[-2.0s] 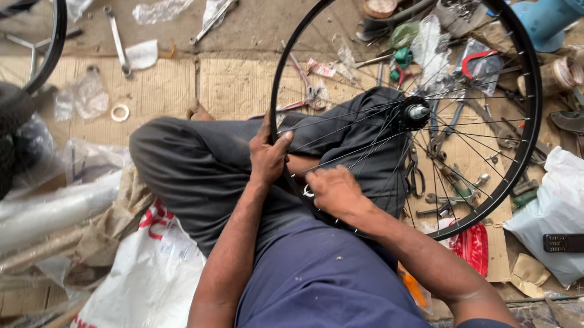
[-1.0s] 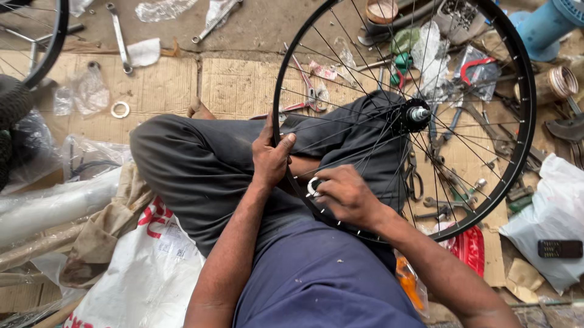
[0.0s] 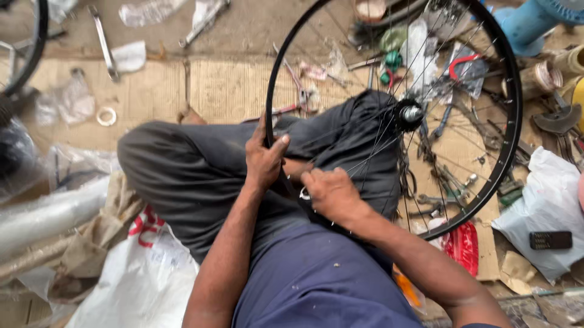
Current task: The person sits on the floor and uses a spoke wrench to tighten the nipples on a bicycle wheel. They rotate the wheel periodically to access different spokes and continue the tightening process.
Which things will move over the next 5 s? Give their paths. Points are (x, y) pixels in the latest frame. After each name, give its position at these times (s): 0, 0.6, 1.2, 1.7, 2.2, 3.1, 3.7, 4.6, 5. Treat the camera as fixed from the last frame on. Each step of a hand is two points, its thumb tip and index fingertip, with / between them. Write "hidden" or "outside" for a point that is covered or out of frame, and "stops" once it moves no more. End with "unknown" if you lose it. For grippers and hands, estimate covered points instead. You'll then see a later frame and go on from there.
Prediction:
round silver spoke wrench: (306, 192) (308, 195) (309, 195) (307, 193) (307, 193) (315, 163) (298, 185) (301, 192) (299, 192)
left hand: (286, 137)/(268, 108) (286, 143)/(267, 116) (288, 140)/(266, 109) (284, 139)/(264, 109) (287, 139)/(265, 109) (289, 140)/(270, 110) (286, 139)/(267, 108) (300, 192)/(290, 191) (303, 189)/(295, 187)
right hand: (313, 186)/(308, 180) (320, 201)/(320, 189) (318, 202)/(306, 184) (318, 197)/(306, 184) (318, 200)/(307, 184) (323, 173)/(321, 167) (306, 192)/(304, 188) (311, 194)/(310, 187) (308, 190)/(308, 182)

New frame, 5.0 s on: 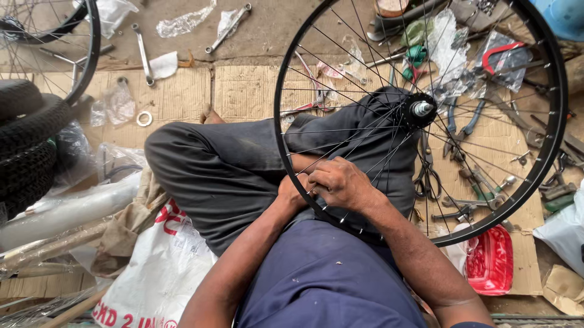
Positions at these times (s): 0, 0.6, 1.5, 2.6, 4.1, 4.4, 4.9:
round silver spoke wrench: (310, 191) (281, 183) hidden (310, 185) (310, 188) (314, 190) (314, 191)
left hand: (318, 189)/(310, 187) (271, 186)/(278, 186) (294, 131)/(276, 106) (295, 130)/(279, 104) (294, 133)/(276, 107) stops
right hand: (314, 188)/(313, 181) (312, 186)/(311, 174) (329, 183)/(318, 180) (316, 195)/(310, 187) (321, 199)/(314, 190) (322, 189)/(318, 183) (323, 192)/(316, 183)

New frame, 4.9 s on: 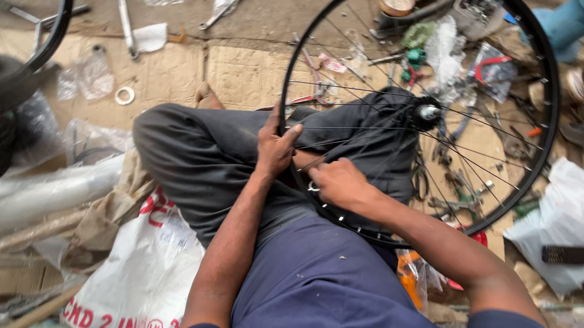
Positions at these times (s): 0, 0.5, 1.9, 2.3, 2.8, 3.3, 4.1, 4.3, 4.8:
round silver spoke wrench: (315, 185) (313, 186) (316, 185) (316, 186) (316, 184) (306, 170) (318, 187) stops
right hand: (324, 187)/(317, 178) (321, 187)/(317, 180) (323, 188)/(318, 178) (325, 200)/(323, 191) (326, 197)/(322, 186) (314, 172)/(300, 162) (329, 189)/(318, 181) (331, 182)/(320, 175) (327, 184)/(322, 181)

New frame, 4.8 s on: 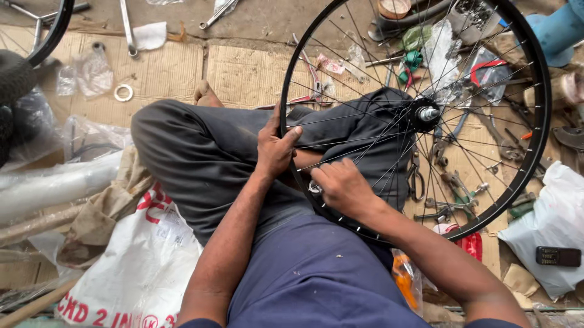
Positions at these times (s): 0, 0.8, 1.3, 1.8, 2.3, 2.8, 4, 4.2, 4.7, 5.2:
round silver spoke wrench: (316, 186) (314, 183) (306, 176) (314, 185) (314, 189) (315, 190) (315, 188) (315, 185) (316, 188) (316, 175)
right hand: (324, 183)/(320, 181) (321, 197)/(320, 188) (311, 183)/(311, 180) (323, 195)/(325, 185) (320, 203)/(320, 195) (323, 202)/(321, 194) (321, 187)/(321, 184) (321, 198)/(322, 191) (322, 199)/(318, 184) (324, 184)/(319, 179)

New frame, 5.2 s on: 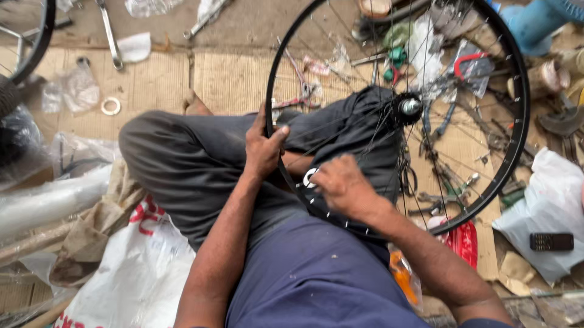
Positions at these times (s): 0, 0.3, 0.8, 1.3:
right hand: (320, 186)/(314, 181) (312, 193)/(309, 181) (312, 194)/(306, 179) (316, 201)/(312, 191)

